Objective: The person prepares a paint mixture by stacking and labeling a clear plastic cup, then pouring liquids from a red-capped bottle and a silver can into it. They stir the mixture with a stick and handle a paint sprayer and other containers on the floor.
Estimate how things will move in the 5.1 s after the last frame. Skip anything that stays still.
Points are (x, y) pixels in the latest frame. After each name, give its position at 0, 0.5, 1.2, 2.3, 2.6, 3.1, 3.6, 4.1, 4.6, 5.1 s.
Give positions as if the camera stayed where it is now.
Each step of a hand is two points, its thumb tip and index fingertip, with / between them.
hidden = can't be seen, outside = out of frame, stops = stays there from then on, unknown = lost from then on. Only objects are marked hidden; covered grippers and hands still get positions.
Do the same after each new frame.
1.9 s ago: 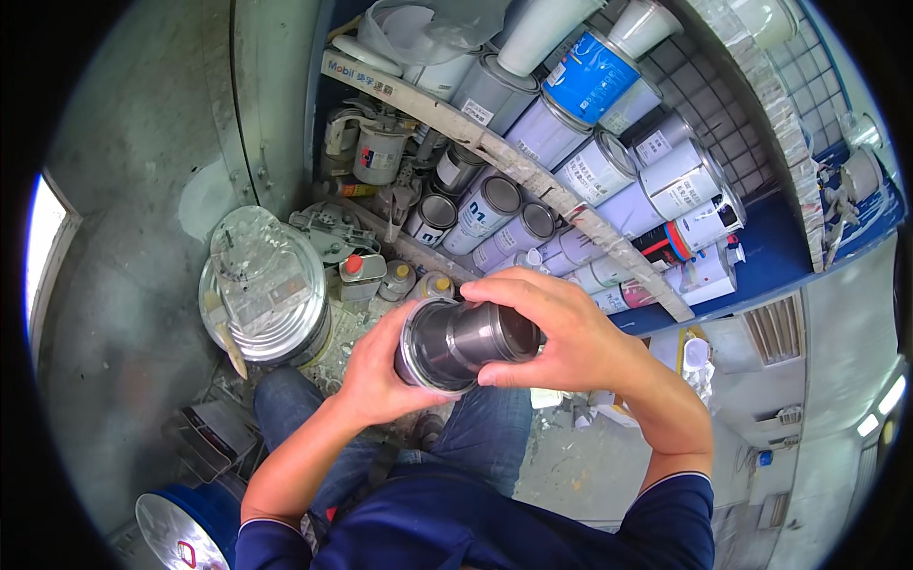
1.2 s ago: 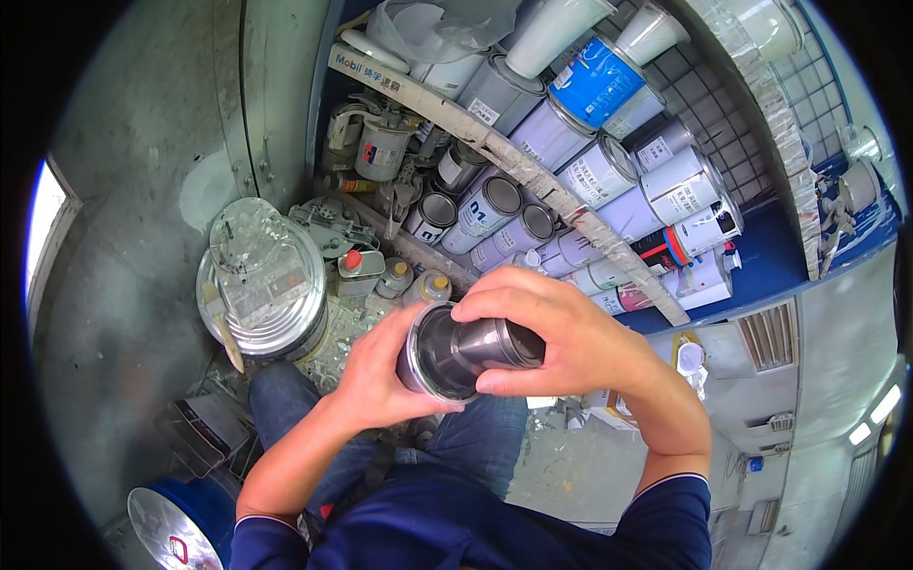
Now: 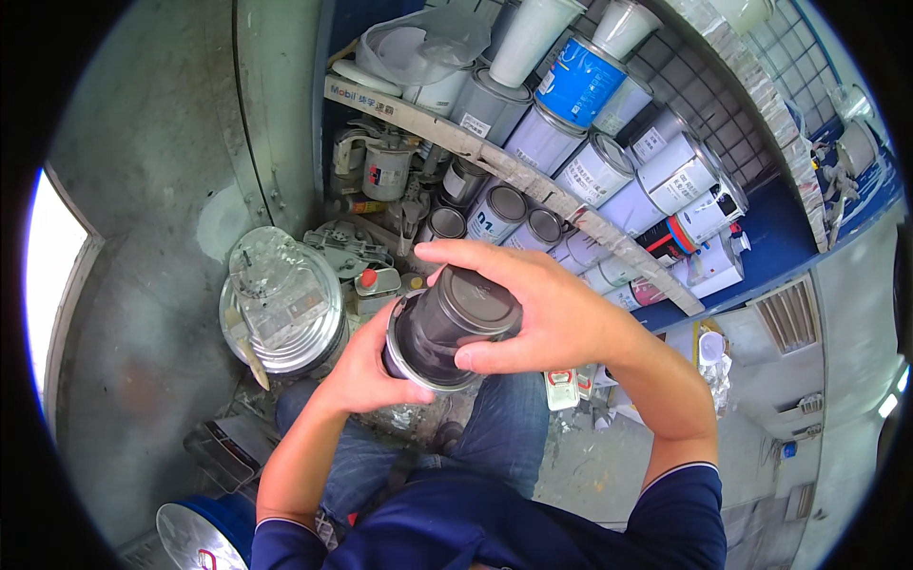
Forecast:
stacked clear plastic cups with dark paint: (448, 328) (450, 330) (457, 341) (383, 300) (387, 305) (389, 309) (461, 269) (541, 183) (635, 97) (628, 108)
left hand: (435, 401)/(428, 297) (451, 392)/(414, 288) (460, 386)/(412, 294) (359, 395)/(380, 295) (373, 396)/(387, 295) (394, 362)/(401, 294) (459, 325)/(465, 266) (552, 222)/(538, 180) (658, 125)/(637, 102) (650, 134)/(632, 109)
right hand: (465, 363)/(422, 250) (463, 383)/(474, 251) (468, 394)/(476, 288) (454, 355)/(453, 345) (452, 362)/(452, 346) (447, 365)/(452, 348) (513, 328)/(531, 308) (554, 321)/(565, 300) (496, 386)/(506, 365) (498, 380)/(507, 364)

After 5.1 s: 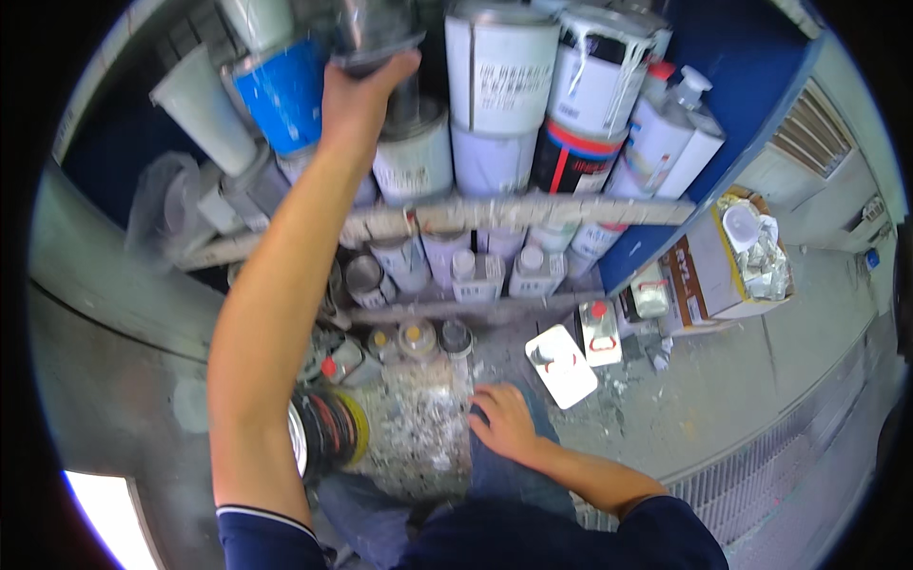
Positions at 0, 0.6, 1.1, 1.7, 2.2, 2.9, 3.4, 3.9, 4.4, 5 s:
stacked clear plastic cups with dark paint: (379, 50) (405, 43) (405, 43) (405, 43) (405, 43) (405, 43) (405, 43) (405, 43) (405, 43) (372, 65)
second stack of plastic cups with dark paint: (455, 339) (455, 339) (454, 343) (453, 344) (356, 397) (362, 290) (355, 248) (359, 251) (347, 258) (347, 258)
left hand: (414, 57)/(387, 46) (342, 336)/(273, 270) (351, 508)/(320, 491) (377, 479)/(347, 455) (409, 437)/(384, 369) (407, 481)/(384, 459) (402, 495)/(381, 480) (399, 494)/(379, 480) (344, 357)/(266, 290) (399, 118)/(318, 97)
right hand: (473, 417)/(474, 397) (470, 360)/(487, 319) (468, 350)/(469, 348) (480, 344)/(480, 347) (399, 339)/(404, 338) (396, 288)/(394, 291) (373, 255)/(373, 260) (374, 255)/(376, 260) (417, 327)/(419, 337) unknown

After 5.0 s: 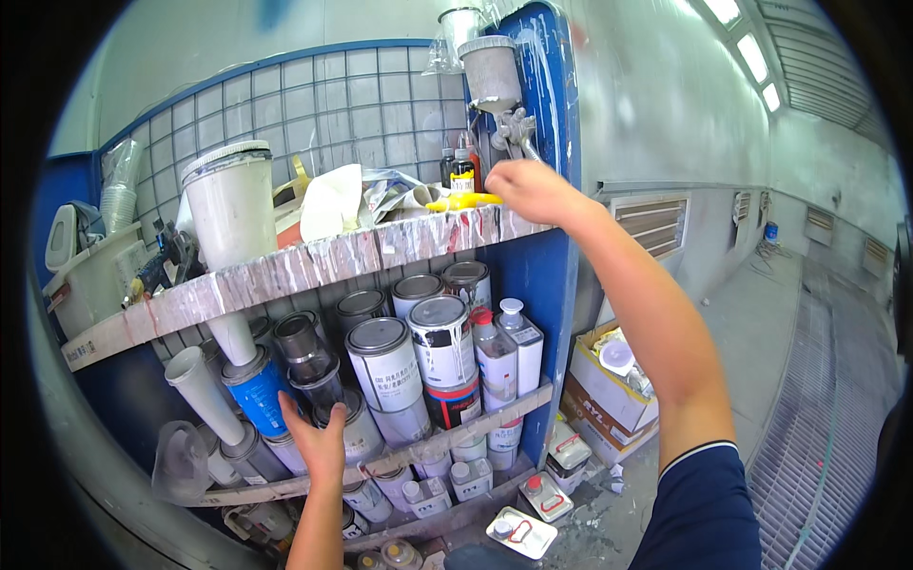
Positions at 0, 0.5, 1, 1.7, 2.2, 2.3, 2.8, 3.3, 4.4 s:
stacked clear plastic cups with dark paint: (311, 370) (307, 370) (307, 365) (301, 443) outside outside outside outside outside
black marker pen: hidden hidden hidden (441, 333) (335, 388) (333, 384) (393, 421) (338, 555) outside
black marker cap: hidden hidden hidden (304, 399) (313, 409) (313, 406) (286, 460) stops
left hand: (338, 407)/(280, 392) (342, 401)/(297, 384) (339, 388)/(291, 373) (340, 471)/(290, 443) outside outside outside unknown
right hand: (491, 183)/(494, 186) (470, 207)/(489, 206) (469, 205)/(467, 215) (432, 300)/(407, 322) (333, 394)/(343, 389) (334, 394)/(346, 388) (358, 412)/(347, 394) (319, 569)/(287, 546) outside

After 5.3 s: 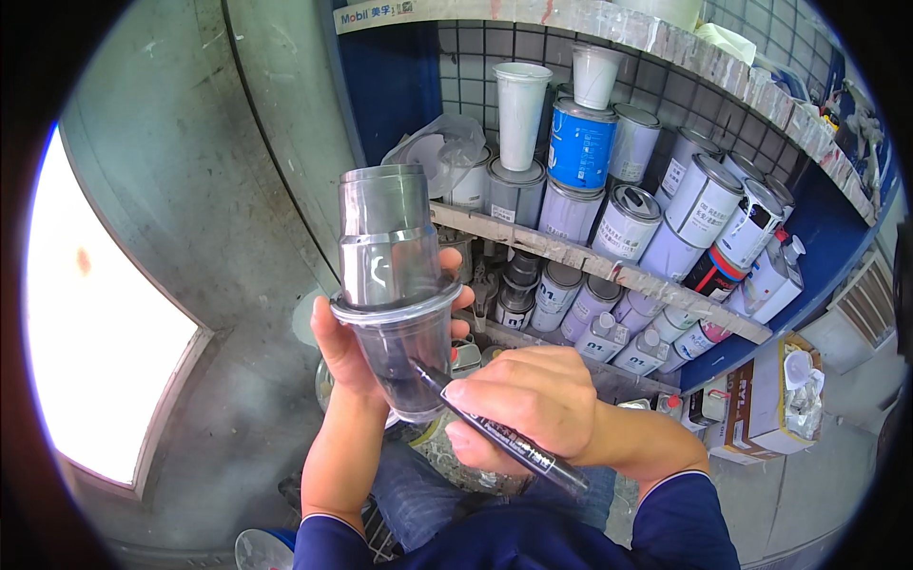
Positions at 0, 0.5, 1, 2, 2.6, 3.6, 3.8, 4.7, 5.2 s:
stacked clear plastic cups with dark paint: (395, 295) (395, 298) (393, 297) (405, 292) (403, 292) (393, 292) (390, 294) (385, 296) (376, 300)
left hand: (293, 302)/(420, 233) (303, 310)/(414, 236) (309, 310)/(411, 236) (348, 317)/(392, 255) (363, 326)/(377, 249) (340, 329)/(375, 256) (328, 331)/(377, 257) (321, 334)/(361, 252) (290, 320)/(374, 241)

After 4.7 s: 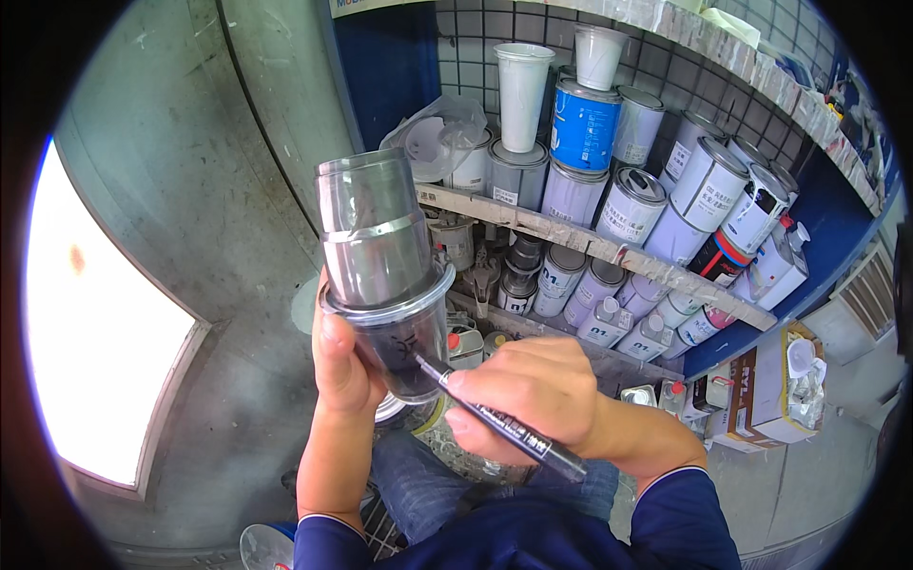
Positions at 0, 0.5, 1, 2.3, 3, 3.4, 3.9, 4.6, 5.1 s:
stacked clear plastic cups with dark paint: (385, 281) (376, 285) (378, 286) (367, 287) (351, 296) (350, 301) (338, 303) (331, 307) (331, 308)
black marker pen: (501, 420) (520, 405) (496, 415) (495, 420) (493, 415) (476, 425) (493, 410) (489, 430) (490, 421)
left hand: (318, 322)/(359, 236) (285, 308)/(373, 224) (280, 307)/(380, 222) (275, 308)/(373, 225) (249, 305)/(373, 223) (247, 304)/(372, 226) (248, 303)/(375, 227) (244, 312)/(366, 230) (247, 313)/(366, 230)
right hand: (448, 409)/(451, 376) (468, 405)/(477, 366) (460, 410)/(452, 371) (454, 415)/(447, 383) (452, 416)/(449, 373) (442, 429)/(425, 398) (453, 416)/(446, 371) (447, 433)/(435, 401) (452, 428)/(441, 388)

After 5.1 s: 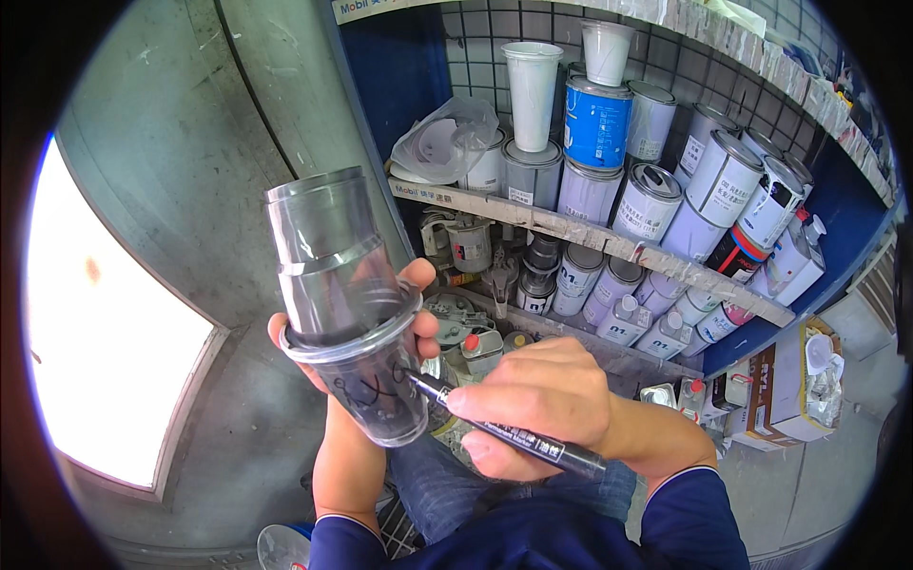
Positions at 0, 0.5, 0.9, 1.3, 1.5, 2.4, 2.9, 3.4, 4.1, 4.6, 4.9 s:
stacked clear plastic cups with dark paint: (347, 313) (345, 313) (349, 314) (376, 319) (392, 316) (427, 297) (430, 301) (453, 295) (381, 109) outside outside
black marker pen: (504, 425) (531, 427) (532, 426) (581, 366) (616, 336) (834, 83) (800, 61) (815, 70) (645, 187) (674, 381) (745, 436)
black marker cap: (653, 178) (653, 178) (653, 178) (653, 178) (653, 178) (653, 178) (653, 178) (653, 178) (644, 181) (670, 362) (755, 399)
left hand: (264, 320)/(379, 235) (271, 321)/(379, 243) (265, 316)/(380, 239) (299, 342)/(381, 253) (342, 354)/(375, 258) (401, 317)/(420, 270) (378, 322)/(406, 252) (403, 326)/(431, 240) (362, 17)/(354, 105) unknown
right hand: (466, 431)/(455, 392) (492, 442)/(487, 403) (493, 440)/(492, 396) (546, 368)/(560, 331) (591, 337)/(599, 311) (821, 69)/(820, 56) (785, 52)/(782, 51) (800, 77)/(796, 69) (635, 197)/(631, 185) (665, 376)/(668, 348) (727, 448)/(733, 420)

